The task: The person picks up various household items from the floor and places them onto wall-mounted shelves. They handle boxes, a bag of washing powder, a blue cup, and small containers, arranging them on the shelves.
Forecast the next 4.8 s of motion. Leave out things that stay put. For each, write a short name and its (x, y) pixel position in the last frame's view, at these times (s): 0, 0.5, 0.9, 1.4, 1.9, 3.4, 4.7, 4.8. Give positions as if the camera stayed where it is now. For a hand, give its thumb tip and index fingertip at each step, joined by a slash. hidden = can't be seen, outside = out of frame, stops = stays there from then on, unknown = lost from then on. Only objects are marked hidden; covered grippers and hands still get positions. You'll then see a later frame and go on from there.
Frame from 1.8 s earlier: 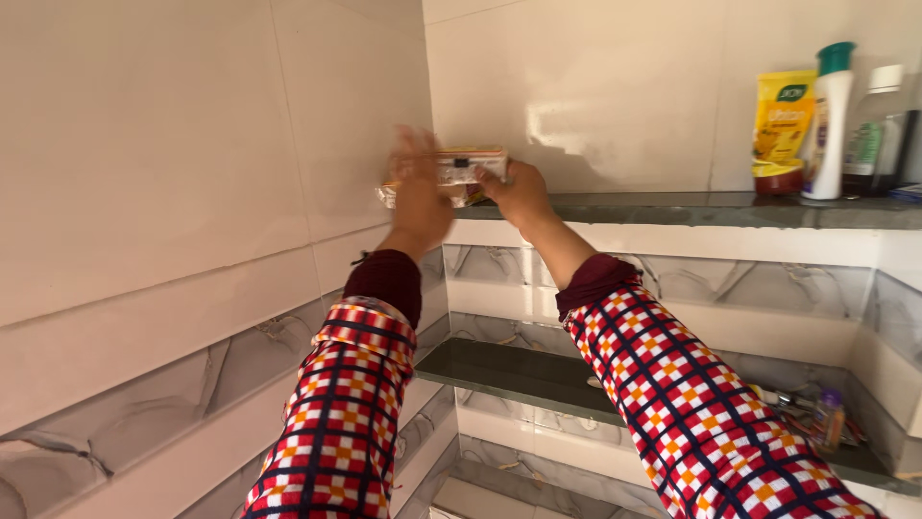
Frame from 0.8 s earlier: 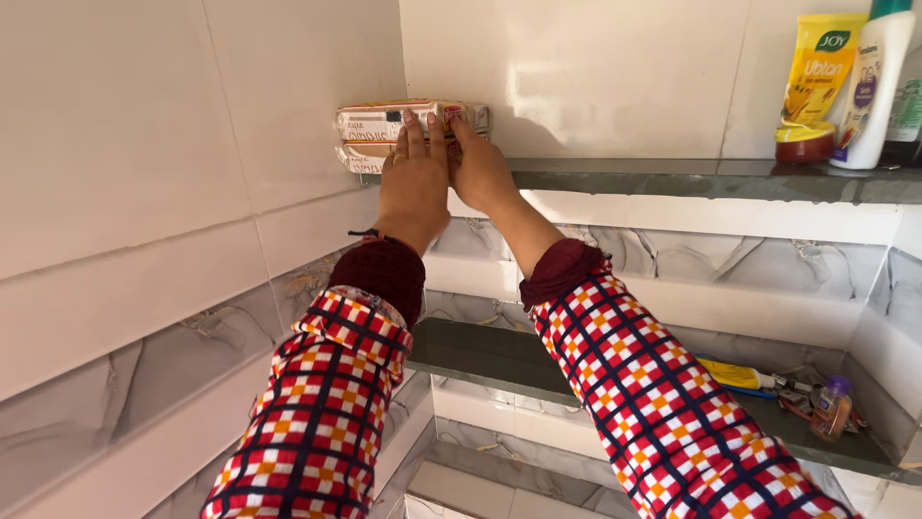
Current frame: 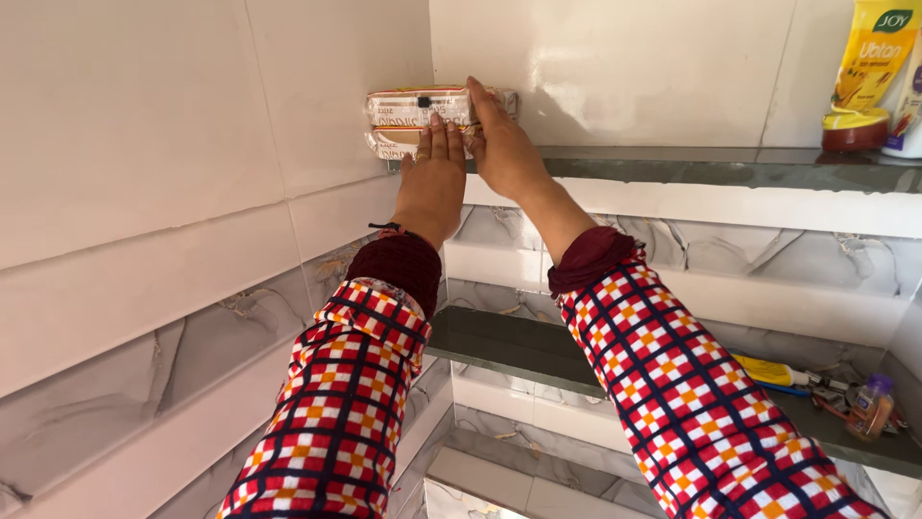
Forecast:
left hand: (445, 191)/(450, 122) (436, 217)/(449, 140) (427, 223)/(441, 145) (428, 221)/(440, 147) (441, 235)/(439, 157) (460, 215)/(457, 140) (393, 357)/(417, 286) (394, 370)/(418, 297)
right hand: (473, 138)/(472, 75) (473, 140)/(480, 78) (467, 145)/(492, 80) (466, 146)/(490, 79) (463, 147)/(489, 79) (480, 201)/(461, 110) (475, 241)/(500, 201) (472, 258)/(495, 213)

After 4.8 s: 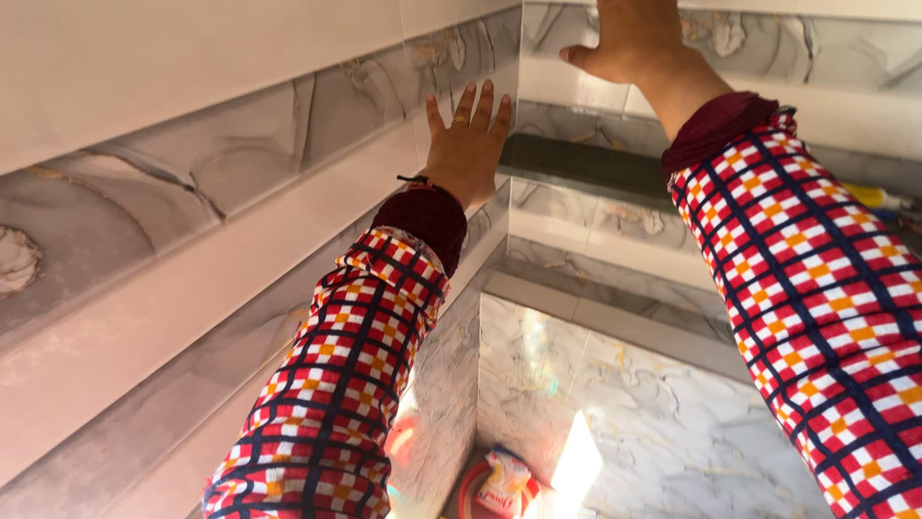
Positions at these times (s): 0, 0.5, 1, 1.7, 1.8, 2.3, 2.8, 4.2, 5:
left hand: (477, 176)/(504, 100) (479, 210)/(520, 141) (464, 236)/(509, 190) (438, 280)/(479, 240) (435, 278)/(476, 238) (447, 282)/(484, 256) (449, 283)/(485, 261) (482, 416)/(503, 393) outside/(481, 510)
right hand: (564, 59)/(596, 2) (542, 210)/(564, 121) (526, 262)/(533, 183) (514, 287)/(511, 216) (509, 287)/(504, 216) (495, 286)/(489, 219) (501, 290)/(496, 224) (513, 425)/(523, 366) outside/(521, 494)

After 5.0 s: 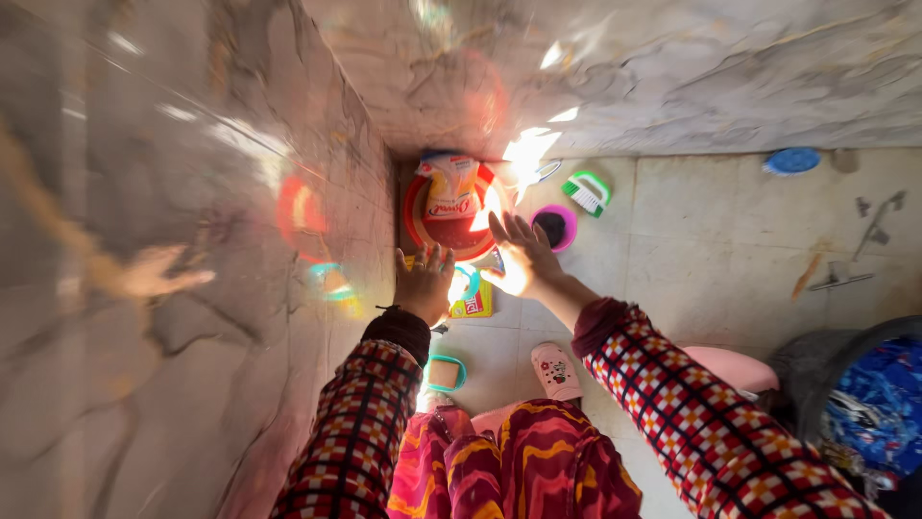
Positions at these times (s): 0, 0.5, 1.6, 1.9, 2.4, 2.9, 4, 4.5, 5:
yellow wrapped soap pack: (468, 297) (468, 297) (468, 297) (468, 297) (465, 293) (465, 296) (463, 273) (433, 222) (365, 136)
teal soap dish with white and brown soap: (461, 283) (461, 283) (452, 295) (426, 282) (416, 273) (416, 273) (416, 273) (416, 273) hidden
left hand: (442, 300)/(448, 253) (440, 312)/(439, 278) (441, 298)/(424, 287) (418, 279)/(405, 262) (449, 317)/(443, 313) (450, 321)/(434, 308) (464, 299)/(448, 297) (431, 258)/(416, 269) (364, 195)/(407, 208)
right hand: (485, 274)/(494, 213) (473, 305)/(489, 268) (457, 301)/(468, 290) (436, 294)/(443, 291) (470, 295)/(483, 293) (477, 292)/(490, 294) (462, 283)/(479, 268) (439, 222)/(440, 184) (347, 132)/(373, 77)

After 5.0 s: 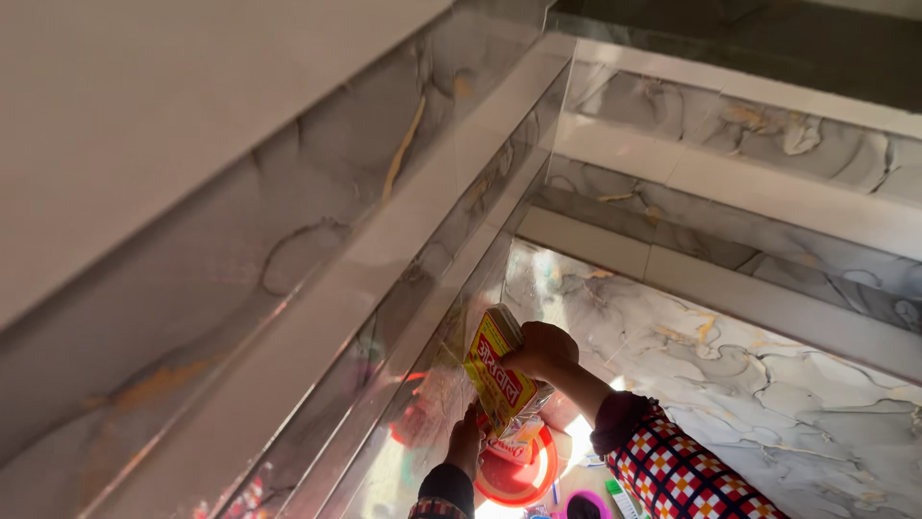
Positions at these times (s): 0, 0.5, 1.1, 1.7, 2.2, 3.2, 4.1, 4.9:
yellow wrapped soap pack: (500, 372) (515, 348) (557, 267) (613, 179) outside hidden hidden hidden
left hand: (471, 401)/(489, 424) (481, 368)/(501, 374) (509, 285)/(533, 277) (532, 193)/(555, 192) (550, 15)/(571, 44) unknown
right hand: (501, 369)/(522, 351) (512, 335)/(535, 318) (569, 266)/(594, 243) (650, 184)/(687, 156) outside unknown

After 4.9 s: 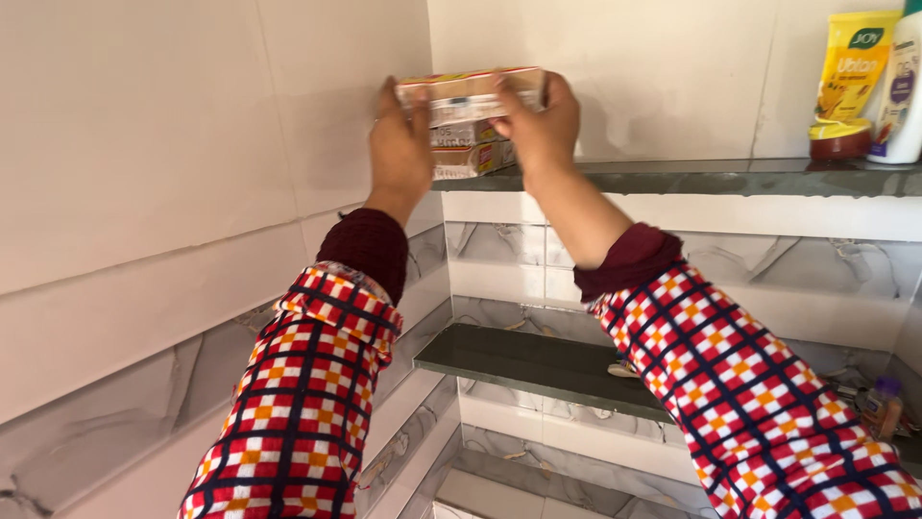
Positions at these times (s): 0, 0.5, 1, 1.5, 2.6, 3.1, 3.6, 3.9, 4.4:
yellow wrapped soap pack: (470, 97) (448, 94) (419, 95) (424, 92) hidden hidden hidden hidden hidden
left hand: (419, 91)/(388, 75) (426, 141)/(408, 63) (414, 163)/(404, 76) (413, 182)/(414, 111) unknown
right hand: (499, 73)/(516, 75) (447, 98)/(486, 72) (434, 96)/(468, 82) (434, 91)/(467, 65) unknown

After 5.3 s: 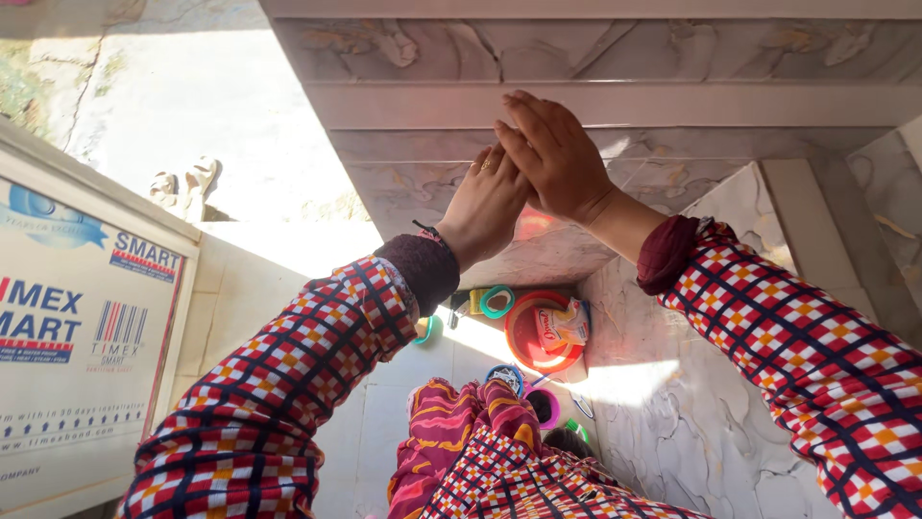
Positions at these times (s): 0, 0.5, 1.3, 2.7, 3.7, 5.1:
left hand: (507, 205)/(531, 157) (400, 259)/(411, 218) (341, 301)/(330, 262) (427, 338)/(417, 316) (480, 329)/(472, 313) (528, 342)/(523, 325)
right hand: (512, 162)/(501, 122) (409, 230)/(382, 199) (371, 282)/(348, 260) (447, 323)/(447, 311) (519, 318)/(526, 309) (589, 317)/(606, 318)

